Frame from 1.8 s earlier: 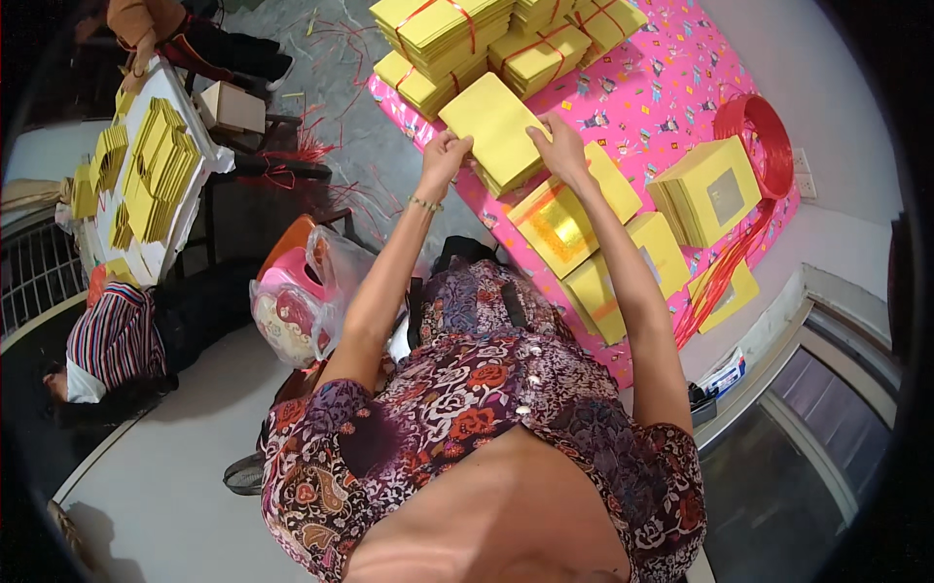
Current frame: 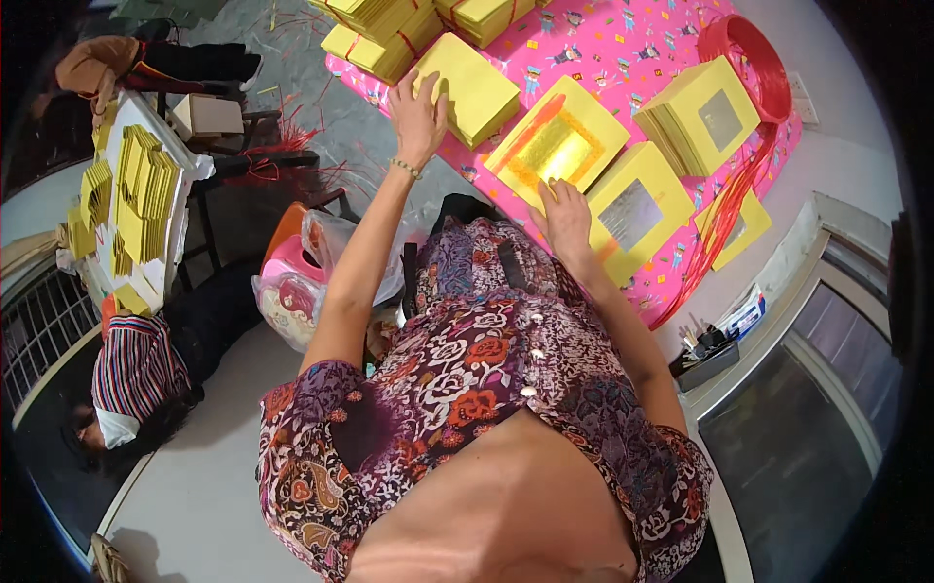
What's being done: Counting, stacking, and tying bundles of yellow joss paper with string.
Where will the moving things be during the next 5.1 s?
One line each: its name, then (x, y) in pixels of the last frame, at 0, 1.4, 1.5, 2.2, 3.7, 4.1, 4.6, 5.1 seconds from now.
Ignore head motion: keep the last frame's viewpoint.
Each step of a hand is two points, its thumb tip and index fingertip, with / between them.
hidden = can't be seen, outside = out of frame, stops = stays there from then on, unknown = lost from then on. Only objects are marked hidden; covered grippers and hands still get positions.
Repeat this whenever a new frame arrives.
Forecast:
yellow joss paper packet with gold foil: (559, 146) (573, 136) (574, 135) (577, 137) (594, 116) (587, 118) (575, 120) (571, 126)
left hand: (443, 97)/(438, 74) (516, 172)/(508, 141) (516, 173)/(508, 141) (515, 173)/(508, 146) (560, 187)/(579, 148) (552, 190)/(572, 151) (542, 192)/(561, 153) (527, 188)/(552, 152)
right hand: (533, 209)/(544, 185) (558, 182)/(561, 183) (558, 182)/(562, 183) (557, 186)/(558, 189) (598, 119)/(608, 121) (582, 122)/(587, 115) (570, 134)/(582, 116) (520, 193)/(551, 162)

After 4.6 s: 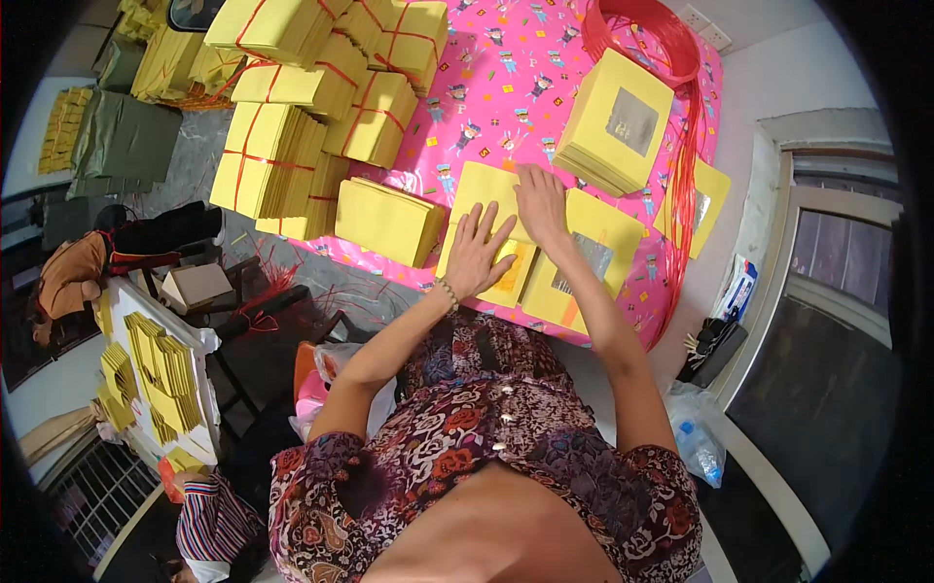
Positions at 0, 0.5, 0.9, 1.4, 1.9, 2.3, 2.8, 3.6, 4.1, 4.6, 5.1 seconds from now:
yellow joss paper packet with gold foil: (495, 198) (497, 204) (499, 209) (495, 211) (477, 217) (471, 213) (368, 229) (388, 223) (380, 233) stops
yellow joss paper packet with silver foil: (585, 262) (585, 262) (585, 262) (585, 262) (585, 262) (585, 262) (585, 262) (585, 262) (585, 262) (560, 260) (550, 250)
left hand: (513, 257)/(514, 216) (499, 259)/(506, 218) (498, 258)/(507, 219) (483, 256)/(484, 219) (482, 246)/(469, 218) (483, 200)/(476, 201) (377, 222)/(375, 225) (373, 230)/(349, 229) (422, 251)/(404, 231) (511, 299)/(531, 278) (505, 296)/(526, 272)
right hand: (516, 194)/(520, 172) (495, 266)/(511, 227) (490, 268)/(509, 232) (485, 271)/(500, 231) (503, 233)/(507, 208) (508, 222)/(509, 205) (426, 186)/(430, 165) (429, 209)/(432, 190) (568, 309)/(576, 291) (552, 314)/(559, 289) (564, 183)/(566, 166)

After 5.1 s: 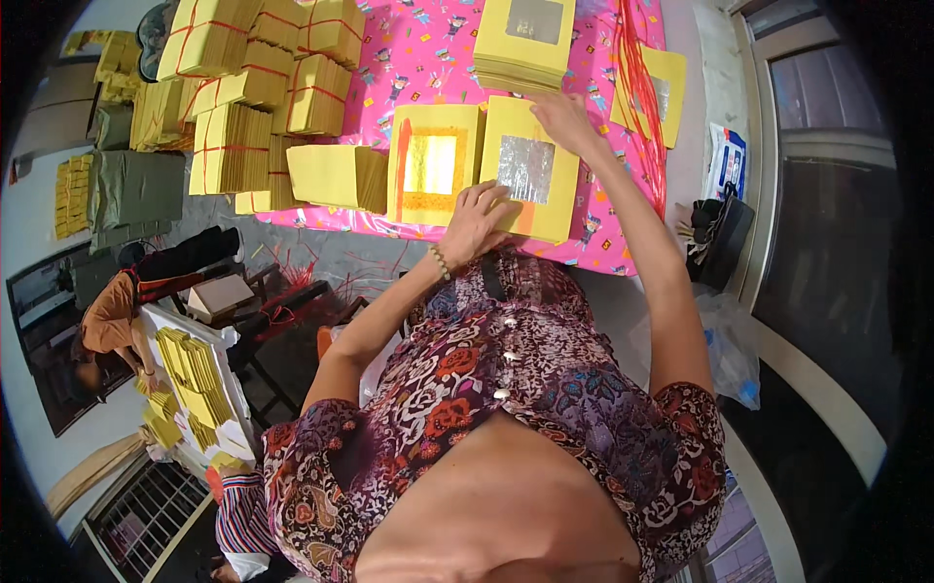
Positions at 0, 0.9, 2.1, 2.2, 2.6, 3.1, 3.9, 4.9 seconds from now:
yellow joss paper packet with silver foil: (525, 168) (534, 162) (534, 158) (535, 158) (544, 143) (544, 127) stops
left hand: (501, 235)/(515, 204) (512, 226)/(519, 202) (516, 211)/(518, 204) (516, 211)/(517, 205) (536, 207)/(542, 166) (549, 194)/(551, 144) (549, 196)/(551, 149) (548, 204)/(549, 153)
right hand: (536, 110)/(535, 93) (556, 233)/(557, 208) (555, 221)/(559, 208) (554, 224)/(559, 207) (578, 146)/(589, 148) (567, 98)/(574, 91) (545, 105)/(542, 93) (553, 196)/(562, 155)

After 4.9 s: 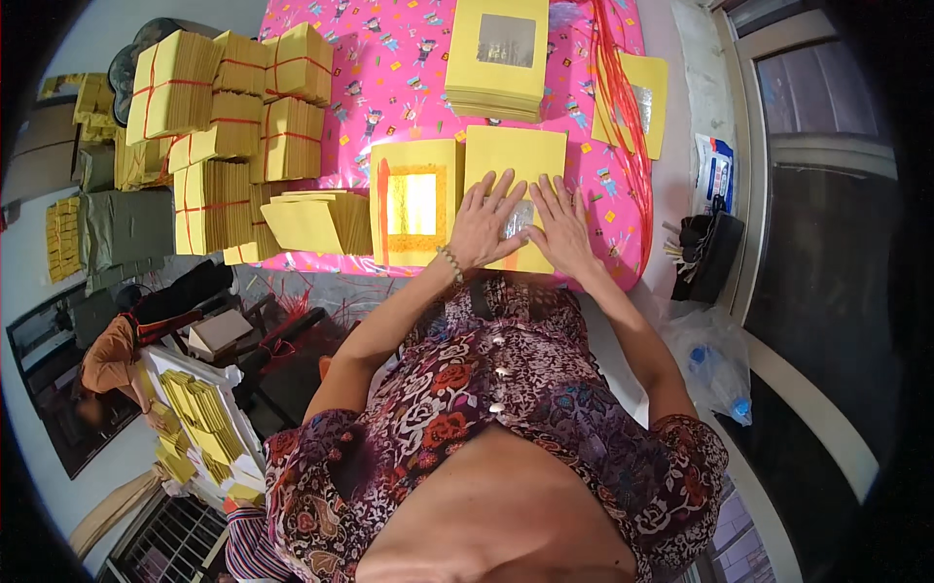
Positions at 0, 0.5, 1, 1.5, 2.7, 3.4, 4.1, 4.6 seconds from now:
yellow joss paper packet with silver foil: (515, 163) (511, 167) (517, 171) (554, 171) (587, 238) stops
yellow joss paper packet with silver foil: hidden hidden (506, 211) (506, 211) (499, 194) (499, 194) (498, 193) (509, 163)
left hand: (526, 234)/(523, 184) (502, 234)/(506, 190) (479, 174)/(456, 151) (502, 166)/(483, 141) (489, 253)/(494, 233) (490, 242)/(490, 237) (491, 239)/(489, 234) (512, 231)/(522, 193)
right hand: (530, 226)/(536, 185) (523, 227)/(522, 190) (532, 193)/(534, 167) (575, 177)/(581, 165) (529, 257)/(532, 239) (528, 250)/(532, 241) (523, 246)/(529, 235) (537, 155)/(544, 147)

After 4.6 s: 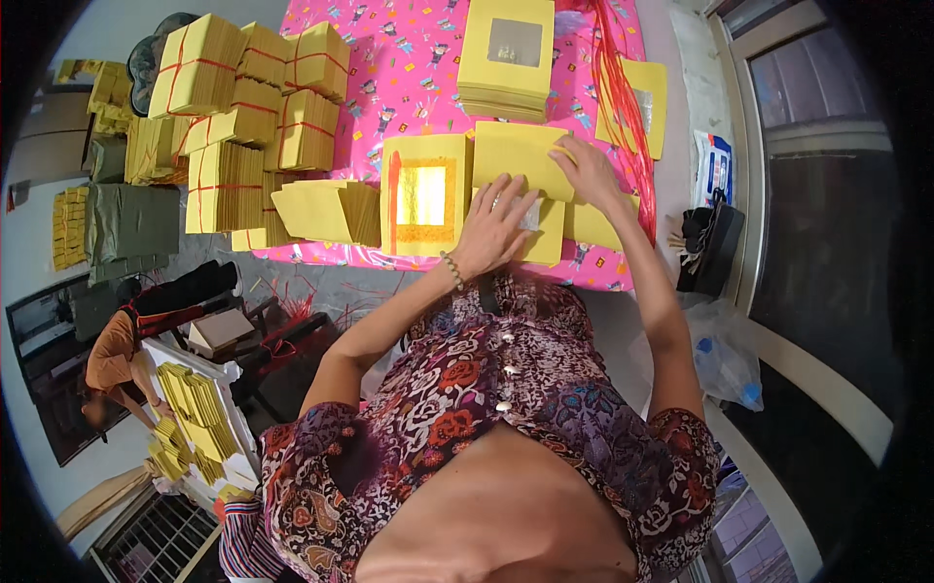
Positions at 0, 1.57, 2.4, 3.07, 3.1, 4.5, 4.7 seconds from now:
yellow joss paper packet with silver foil: (522, 163) (520, 162) (519, 160) (599, 200) (603, 205) (604, 218) (604, 218)
yellow joss paper packet with silver foil: hidden hidden (529, 210) (529, 210) (529, 210) (514, 206) (511, 206)
left hand: (525, 233)/(536, 192) (531, 232)/(535, 182) (511, 210)/(518, 170) (545, 216)/(577, 191) (546, 224)/(576, 197) (493, 257)/(495, 235) (495, 253)/(494, 243)
right hand: (551, 157)/(557, 149) (537, 236)/(540, 194) (539, 199)/(538, 175) (614, 222)/(611, 212) (617, 228)/(616, 218) (531, 260)/(534, 244) (534, 255)/(536, 248)

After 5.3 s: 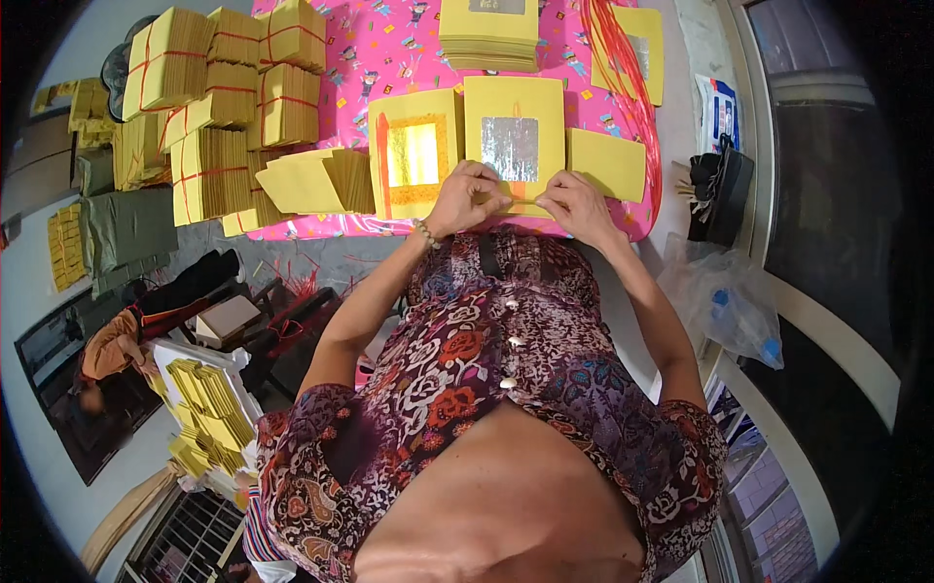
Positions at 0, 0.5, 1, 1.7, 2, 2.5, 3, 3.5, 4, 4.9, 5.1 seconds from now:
yellow joss paper packet with silver foil: (512, 149) (510, 136) (514, 107) (512, 110) (516, 110) (516, 110) (513, 106) (588, 134) (599, 165) stops
yellow joss paper packet with silver foil: hidden hidden hidden hidden hidden (530, 156) (530, 156) (530, 156) (530, 156) (509, 150) (509, 150)
left hand: (505, 205)/(499, 196) (509, 189)/(509, 157) (532, 176)/(530, 127) (535, 175)/(532, 130) (532, 179)/(531, 131) (514, 174)/(514, 130) (504, 143)/(512, 112) (551, 153)/(582, 125) (511, 212)/(512, 176) (497, 207)/(498, 196) (499, 204)/(499, 197)
right hand: (543, 204)/(545, 202) (549, 151)/(556, 147) (533, 86)/(538, 80) (531, 102)/(530, 84) (539, 178)/(542, 138) (527, 183)/(537, 136) (538, 144)/(538, 126) (594, 147)/(591, 143) (607, 185)/(607, 181) (547, 212)/(555, 199) (538, 207)/(543, 197)

